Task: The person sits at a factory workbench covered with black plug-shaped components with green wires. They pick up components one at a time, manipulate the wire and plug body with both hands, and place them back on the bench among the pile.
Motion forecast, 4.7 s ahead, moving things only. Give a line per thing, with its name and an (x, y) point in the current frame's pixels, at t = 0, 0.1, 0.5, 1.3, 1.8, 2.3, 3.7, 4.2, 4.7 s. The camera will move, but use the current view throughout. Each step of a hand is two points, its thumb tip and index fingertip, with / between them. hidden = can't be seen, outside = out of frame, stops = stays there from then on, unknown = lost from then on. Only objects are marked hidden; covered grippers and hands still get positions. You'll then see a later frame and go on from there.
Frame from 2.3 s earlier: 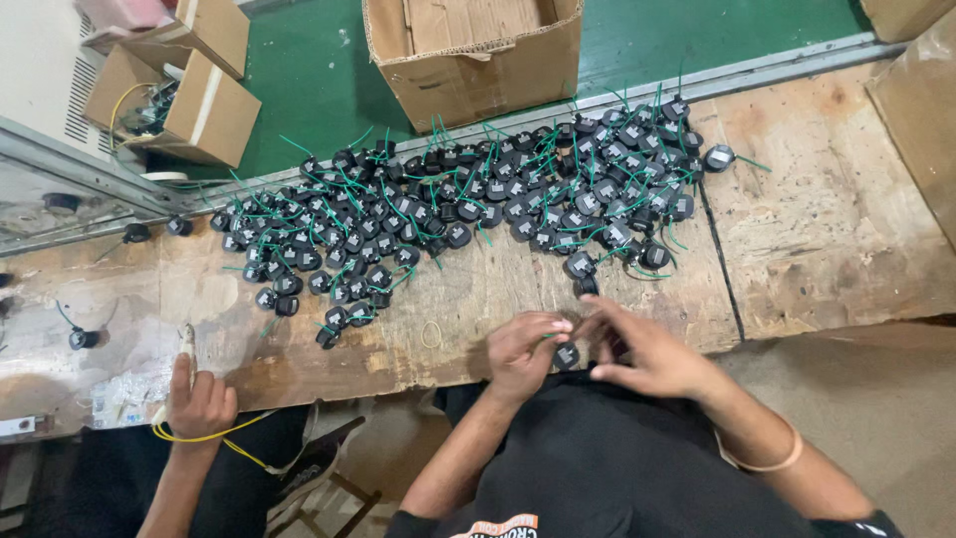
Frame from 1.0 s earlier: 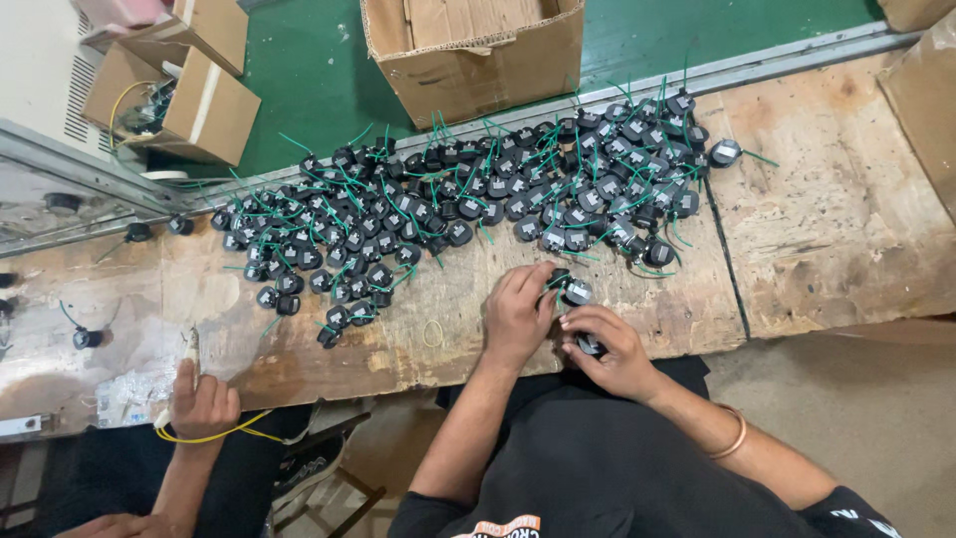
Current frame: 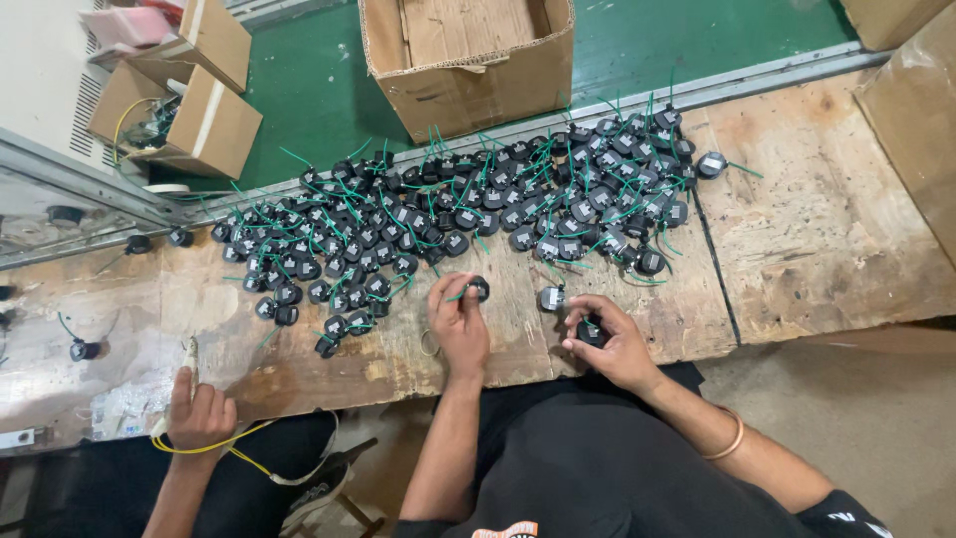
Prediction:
black component with green wire: (476, 288) (509, 316) (576, 338) (601, 328) (591, 351) (597, 357) (629, 342) hidden hidden
black component with green wire: (551, 299) (551, 299) (551, 299) (551, 316) (576, 344) hidden (604, 326) hidden hidden
left hand: (474, 283)/(471, 271) (507, 306)/(507, 295) (554, 341)/(557, 329) (555, 320)/(551, 303) (573, 353)/(559, 337) (553, 276)/(556, 264) (569, 286)/(553, 266) (538, 277)/(534, 271) (529, 287)/(535, 283)
right hand: (563, 342)/(567, 300) (560, 353)/(563, 298) (568, 355)/(565, 325) (575, 344)/(581, 303) (567, 358)/(570, 334) (564, 366)/(580, 349) (587, 343)/(586, 316) unknown

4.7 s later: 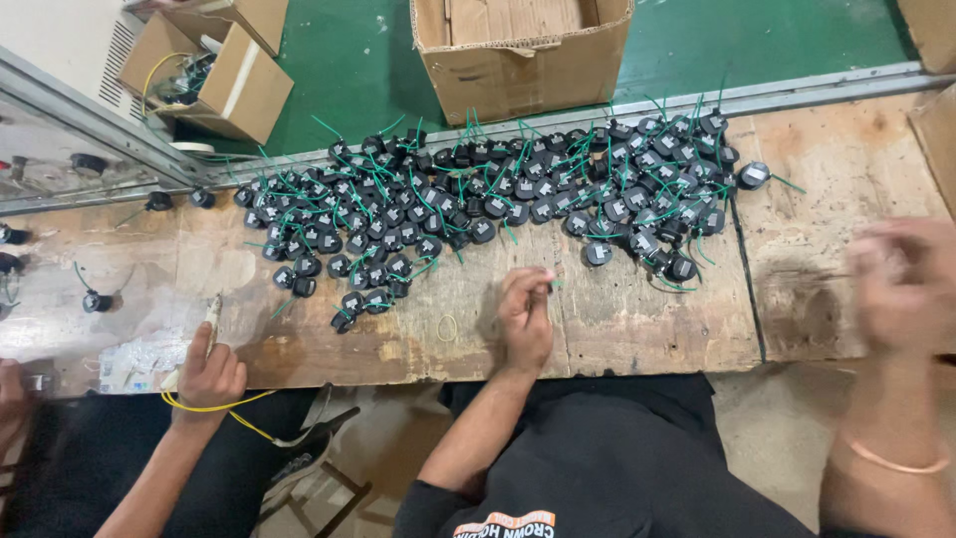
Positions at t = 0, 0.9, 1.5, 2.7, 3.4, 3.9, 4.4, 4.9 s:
black component with green wire: (544, 287) (603, 338) (606, 349) (602, 347) (612, 333) hidden hidden hidden
black component with green wire: (481, 230) (481, 230) (488, 244) (516, 287) (516, 287) (595, 332) (598, 331) (609, 328)
black component with green wire: hidden hidden hidden (494, 269) (494, 269) (494, 269) (494, 269) (530, 271)
left hand: (548, 283)/(556, 279) (597, 319)/(584, 304) (482, 231)/(482, 218) (590, 332)/(571, 330) (509, 282)/(510, 282) (575, 309)/(578, 305) (582, 313)/(557, 311) (508, 304)/(517, 289)
right hand: (852, 250)/(924, 204) (586, 347)/(594, 320) (578, 355)/(584, 331) (581, 355)/(579, 325) (588, 349)/(591, 313) (590, 348)/(595, 316) (586, 346)/(604, 319) (591, 348)/(607, 318)

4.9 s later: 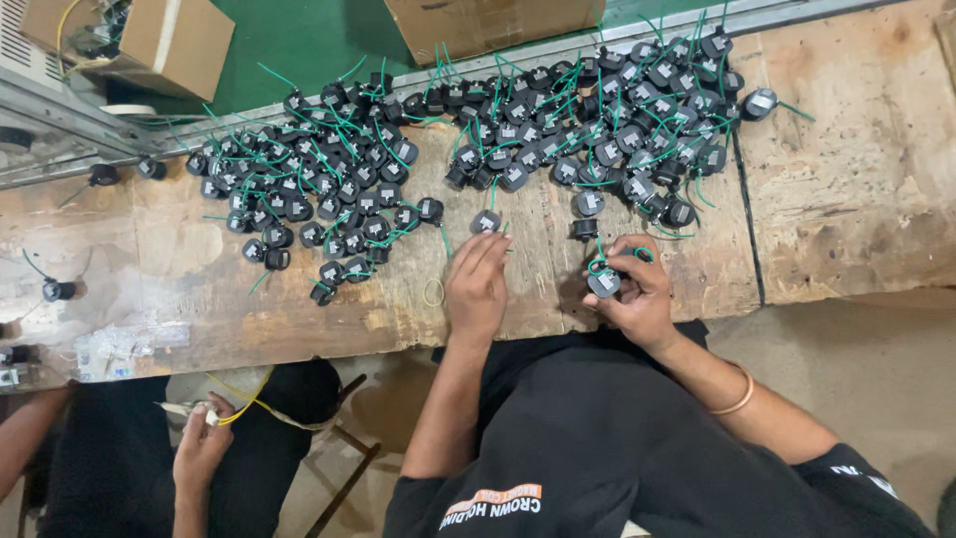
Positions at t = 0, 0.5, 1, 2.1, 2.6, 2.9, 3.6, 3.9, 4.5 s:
black component with green wire: (603, 281) (619, 288) (619, 301) (656, 285) (658, 277) (661, 274) (649, 286) (650, 289) (662, 259)
black component with green wire: (485, 224) (485, 224) (485, 224) (557, 231) (565, 249) (564, 255) (604, 292) (598, 302) (624, 264)
black component with green wire: (516, 239) (552, 236) (571, 277) (633, 267) (643, 260) (640, 262) (630, 268) (628, 279) (624, 279)
black component with green wire: (584, 229) (584, 229) (584, 229) (584, 229) (584, 229) (584, 229) (584, 229) (584, 229) (568, 257)
left hand: (497, 260)/(505, 245) (537, 228)/(541, 206) (555, 262)/(562, 249) (564, 235)/(547, 199) (562, 246)/(562, 234) (558, 258)/(559, 238) (597, 280)/(607, 273) (598, 295)/(587, 287) (568, 247)/(573, 237)
right hand: (585, 300)/(600, 268) (586, 299)/(595, 276) (583, 317)/(584, 270) (626, 294)/(624, 263) (635, 283)/(631, 248) (640, 282)/(633, 248) (617, 296)/(612, 264) (617, 299)/(612, 274) (653, 266)/(637, 240)

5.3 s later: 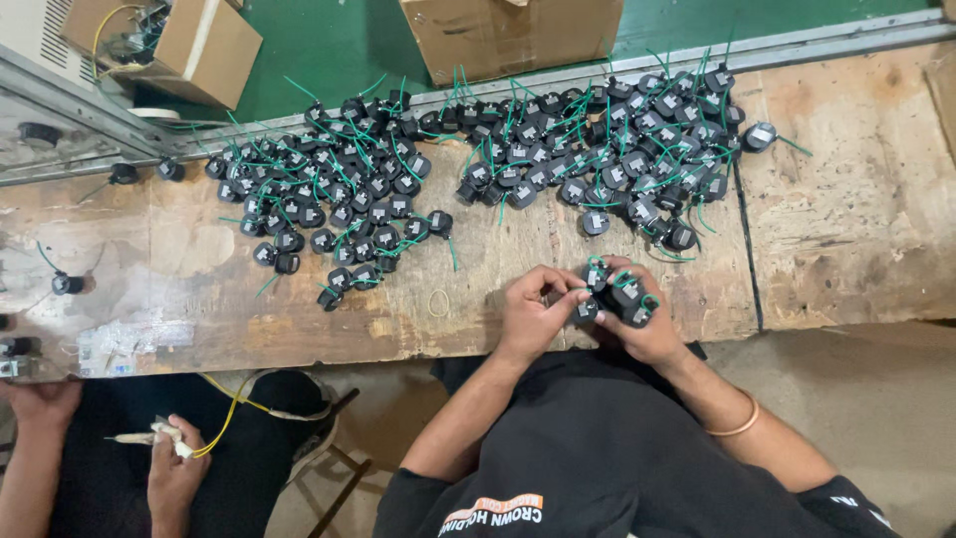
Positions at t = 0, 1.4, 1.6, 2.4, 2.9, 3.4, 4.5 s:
black component with green wire: (521, 194) (521, 194) (499, 219) (573, 298) (593, 290) (595, 296) (603, 306)
black component with green wire: hidden hidden (466, 191) (466, 191) (499, 227) (535, 265) hidden
black component with green wire: hidden hidden hidden (490, 195) (490, 195) (490, 195) (510, 228)
left hand: (588, 295)/(572, 293) (496, 205)/(489, 192) (482, 212)/(478, 204) (563, 298)/(554, 292) (478, 183)/(461, 165) (520, 245)/(518, 239) (523, 225)/(508, 203)

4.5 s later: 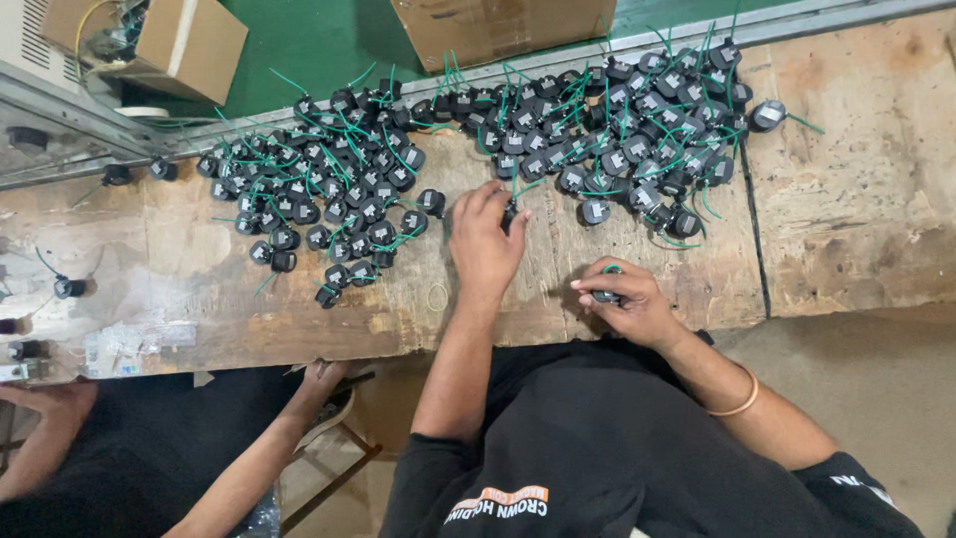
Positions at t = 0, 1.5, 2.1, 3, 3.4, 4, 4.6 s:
black component with green wire: hidden (519, 228) (596, 302) (600, 323) (584, 337) (605, 315) (603, 318)
black component with green wire: (509, 217) (547, 230) (541, 239) stops
black component with green wire: hidden (329, 295) (329, 295) (332, 292) (464, 249) (459, 245) (584, 307)
black component with green wire: hidden hidden hidden hidden (467, 226) (498, 250) (498, 250)
black component with green wire: hidden hidden hidden hidden (453, 203) (498, 216) (498, 216)
left hand: (523, 213)/(507, 192) (538, 235)/(496, 193) (590, 283)/(591, 274) (357, 272)/(316, 269) (479, 246)/(452, 214) (459, 242)/(458, 230) (570, 320)/(573, 310)
right hand: (584, 299)/(576, 283) (585, 295)/(580, 276) (582, 317)/(582, 284) (572, 339)/(590, 317) (564, 358)/(572, 332) (571, 330)/(583, 309) (571, 330)/(568, 298)

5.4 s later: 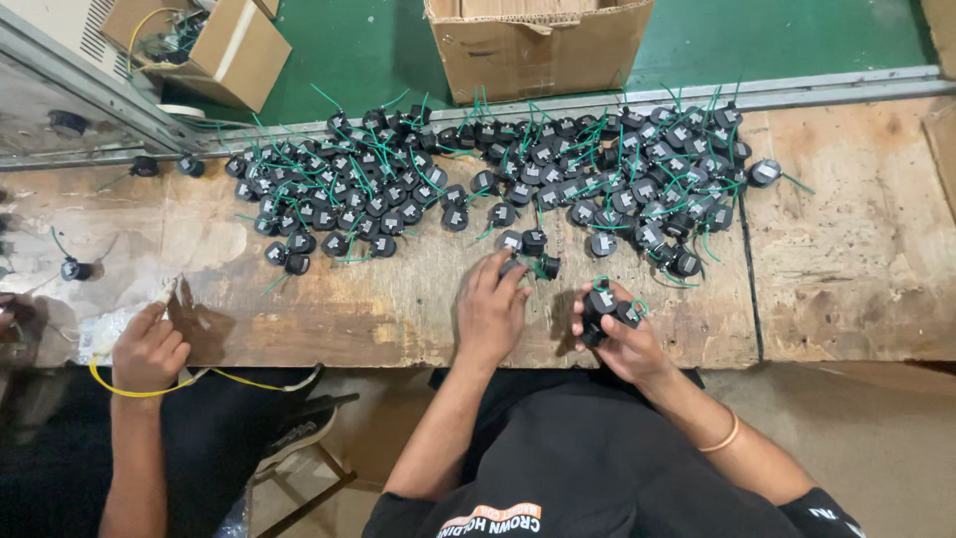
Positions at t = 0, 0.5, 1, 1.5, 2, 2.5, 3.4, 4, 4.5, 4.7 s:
black component with green wire: (602, 300) (608, 294) (596, 309) (601, 310) (627, 293) (627, 293) hidden hidden hidden hidden
black component with green wire: (509, 269) (493, 279) (574, 329) (577, 333) (611, 312) (608, 312) (617, 298) (630, 304) hidden hidden
black component with green wire: (509, 242) (509, 242) (509, 242) (509, 242) (509, 242) (515, 244) (596, 324) (598, 291) (611, 281) (609, 284)
left hand: (523, 290)/(514, 274) (509, 280)/(502, 261) (562, 306)/(568, 300) (568, 323)/(564, 300) (503, 267)/(501, 245) (520, 266)/(523, 250) (593, 306)/(588, 295) (583, 311)/(573, 308) (533, 276)/(517, 267) (543, 277)/(526, 246)
right hand: (606, 321)/(585, 286) (606, 312)/(593, 279) (589, 329)/(575, 293) (590, 329)/(583, 295) (632, 301)/(607, 275) (629, 303)/(607, 278) (603, 325)/(603, 282) (587, 323)/(616, 286) (625, 300)/(629, 265) (637, 292)/(624, 259)

